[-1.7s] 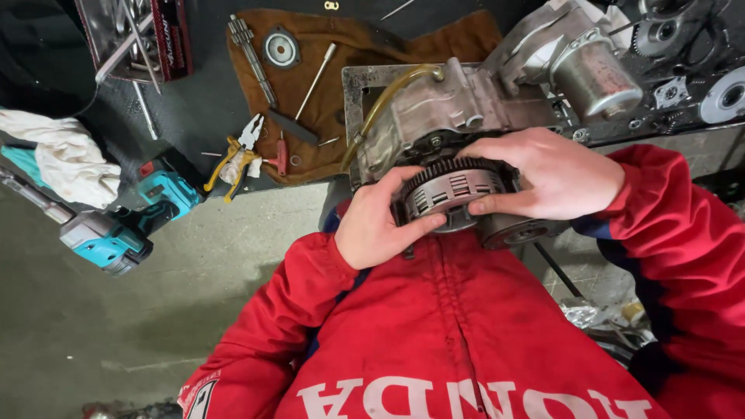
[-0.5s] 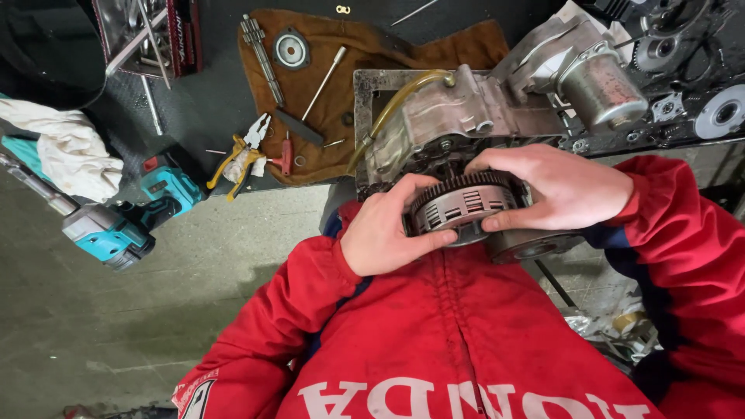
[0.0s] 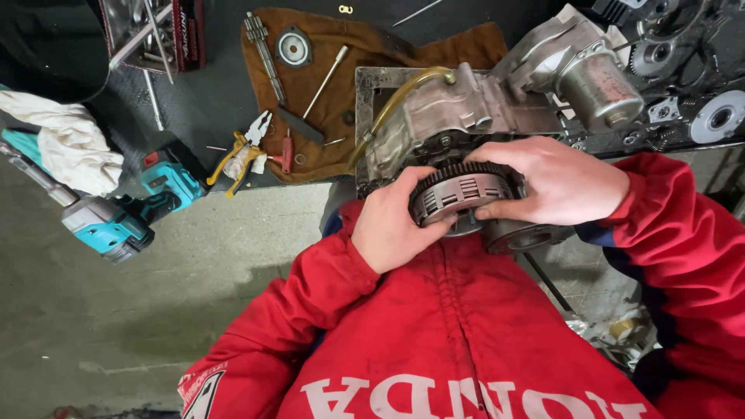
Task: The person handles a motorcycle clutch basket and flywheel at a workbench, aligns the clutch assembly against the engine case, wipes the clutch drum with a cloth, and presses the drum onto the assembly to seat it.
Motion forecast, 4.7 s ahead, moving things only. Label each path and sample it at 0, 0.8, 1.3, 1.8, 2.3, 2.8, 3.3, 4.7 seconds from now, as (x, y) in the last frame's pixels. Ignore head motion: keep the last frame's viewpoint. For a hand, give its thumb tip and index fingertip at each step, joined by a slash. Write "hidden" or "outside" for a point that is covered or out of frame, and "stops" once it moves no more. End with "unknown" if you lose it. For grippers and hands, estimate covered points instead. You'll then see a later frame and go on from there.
toothed clutch basket assembly: (462, 198) (459, 190) (459, 186) (457, 186) (455, 186) (457, 183) (456, 184) (459, 178)
left hand: (451, 221)/(435, 171) (448, 212)/(431, 166) (448, 207)/(431, 161) (445, 205)/(430, 157) (447, 204)/(429, 152) (442, 206)/(423, 151) (442, 199)/(423, 147) (446, 200)/(427, 146)
right hand: (478, 219)/(467, 170) (479, 210)/(462, 160) (477, 203)/(461, 153) (475, 207)/(464, 160) (476, 199)/(467, 136) (478, 194)/(473, 131) (477, 195)/(470, 131) (483, 195)/(471, 135)

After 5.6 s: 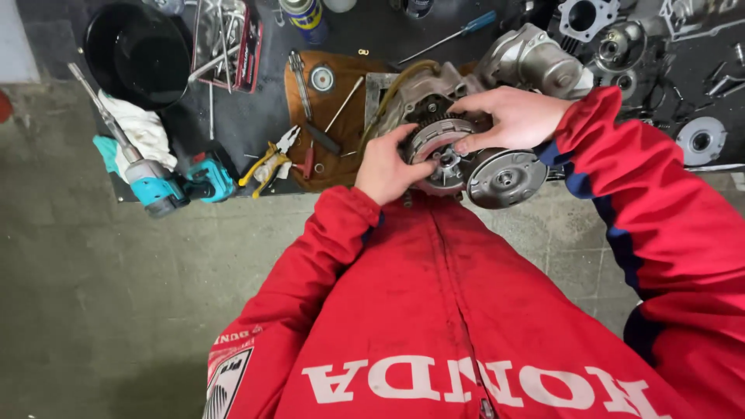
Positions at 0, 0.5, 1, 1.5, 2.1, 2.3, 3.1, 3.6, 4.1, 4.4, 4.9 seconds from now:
toothed clutch basket assembly: (443, 152) (442, 152) (443, 142) (441, 142) (449, 155) (448, 162) (368, 158) (394, 155) (374, 170) (386, 177) (395, 172)
round steel clutch drum with geared hub: (506, 178) (506, 178) (506, 178) (506, 178) (520, 176) (528, 178) (537, 222) (554, 200) (554, 204) (518, 199) (484, 189)
left hand: (433, 164)/(418, 125) (431, 163)/(413, 123) (432, 161)/(416, 123) (430, 161)/(418, 125) (435, 169)/(421, 129) (441, 171)/(426, 133) (355, 157)/(354, 130) (383, 153)/(378, 122) (362, 155)/(367, 129) (372, 158)/(386, 133) (380, 152)/(391, 130)
right hand: (459, 151)/(449, 117) (460, 150)/(449, 117) (460, 139)/(449, 118) (457, 136)/(445, 119) (519, 175)/(529, 149) (526, 176)/(538, 149) (533, 242)/(540, 201) (547, 222)/(557, 177) (557, 220)/(553, 186) (519, 206)/(479, 169) (508, 189)/(467, 179)

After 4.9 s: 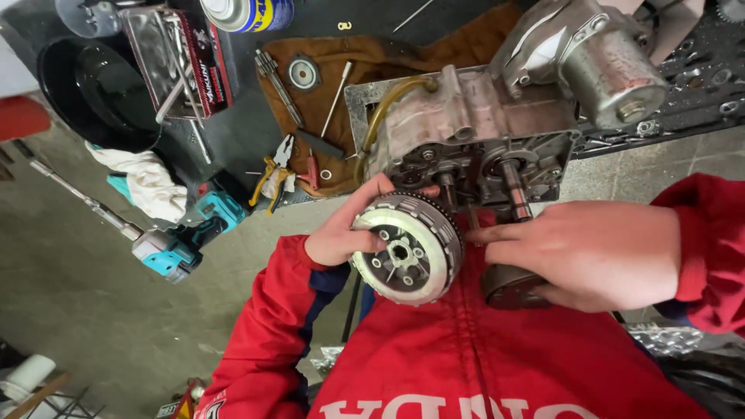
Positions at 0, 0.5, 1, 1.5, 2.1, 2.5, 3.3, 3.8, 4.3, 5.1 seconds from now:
toothed clutch basket assembly: (406, 248) (367, 239) (287, 154) (315, 95) (328, 72) (301, 85) (361, 62) stops
round steel clutch drum with geared hub: (518, 286) (587, 303) (660, 228) (640, 228) (607, 247) (562, 232) (349, 202) (333, 173) (336, 150) (366, 139)
left hand: (381, 245)/(395, 203) (342, 251)/(345, 206) (285, 182)/(253, 165) (306, 122)/(280, 111) (343, 110)/(313, 74) (298, 142)/(254, 120) (340, 207)/(330, 183) (331, 160)/(321, 139) (333, 171)/(323, 156) (401, 309)/(403, 293)
right hand: (552, 292)/(498, 262) (612, 322)/(567, 286) (662, 247)/(689, 224) (642, 239)/(665, 230) (609, 256)/(630, 241) (566, 238)/(581, 220) (356, 204)/(362, 178) (346, 211)/(353, 178) (503, 172)/(538, 166) (411, 318)/(416, 298)

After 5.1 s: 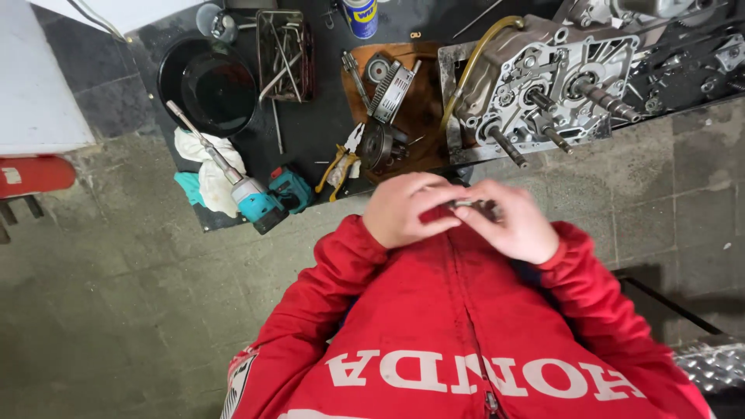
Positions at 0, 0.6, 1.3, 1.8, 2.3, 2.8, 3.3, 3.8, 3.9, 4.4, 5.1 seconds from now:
small metal bushing: (463, 204) (436, 199) (419, 196) (481, 185) (481, 197) (468, 205) (455, 212) (452, 206) (452, 202) (444, 224) (437, 233)
left hand: (452, 211)/(455, 185) (447, 186)/(458, 170) (432, 199)/(428, 184) (496, 184)/(490, 173) (495, 193)/(489, 183) (482, 199)/(476, 189) (467, 210)/(460, 200) (463, 202)/(456, 192) (463, 196)/(456, 187) (451, 219)/(447, 212) (445, 227)/(440, 221)
right hand: (461, 214)/(464, 199) (470, 203)/(459, 184) (633, 168)/(643, 160) (669, 110)/(680, 101) (686, 83)/(695, 72) (664, 78)/(674, 67) (670, 71)/(686, 61) (693, 98)/(695, 94) (652, 114)/(652, 108) (575, 102)/(568, 96) (574, 105)/(563, 94)

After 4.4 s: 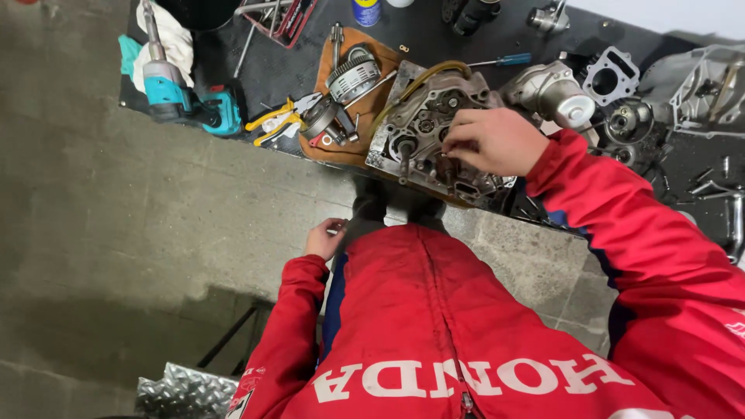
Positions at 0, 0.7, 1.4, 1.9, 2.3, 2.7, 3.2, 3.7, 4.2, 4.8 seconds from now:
small metal bushing: (334, 232) (326, 238) (329, 238) (344, 231) (358, 225) (363, 235) (364, 244) stops
left hand: (343, 230)/(343, 222) (336, 236)/(335, 229) (339, 236)/(337, 229) (340, 226)/(339, 221) (371, 226)/(369, 220) (376, 236)/(374, 229) (377, 244)/(374, 237) stops
right hand: (454, 156)/(450, 148) (454, 160)/(449, 146) (457, 160)/(454, 144) (613, 199)/(630, 180) (570, 237)/(579, 235) (559, 221)/(564, 216) (550, 201)/(553, 195) (582, 226)/(587, 221) (603, 241)/(613, 238) (562, 224)/(572, 210)

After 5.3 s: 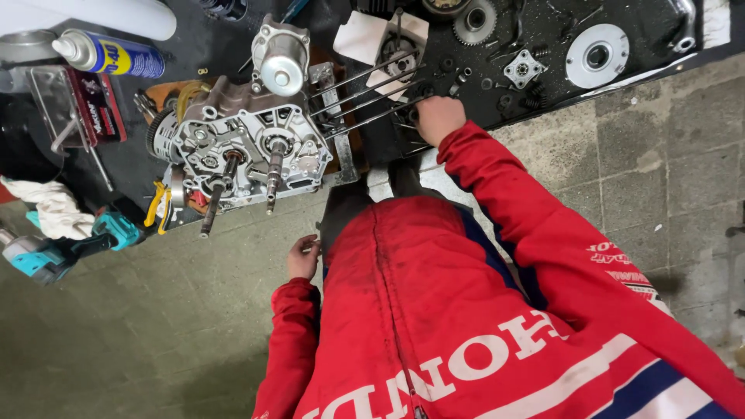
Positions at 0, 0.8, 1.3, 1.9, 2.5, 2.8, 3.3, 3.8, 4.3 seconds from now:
small metal bushing: (307, 249) (303, 249) (304, 247) (356, 216) (362, 213) (327, 226) (312, 244) stops
small dark metal washer: hidden hidden hidden (404, 189) (381, 208) (341, 217) (325, 233) stops
left hand: (317, 242)/(316, 235) (315, 241)/(313, 235) (316, 241)/(314, 236) (370, 216)/(368, 203) (376, 210)/(373, 206) (341, 221)/(338, 217) (323, 236)/(322, 235) stops
right hand: (418, 119)/(422, 111) (417, 111)/(423, 105) (419, 111)/(422, 107) (404, 194)/(405, 187) (388, 210)/(390, 199) (448, 146)/(458, 139) (464, 127)/(470, 124) (464, 134)/(463, 120) (466, 116)/(473, 103)

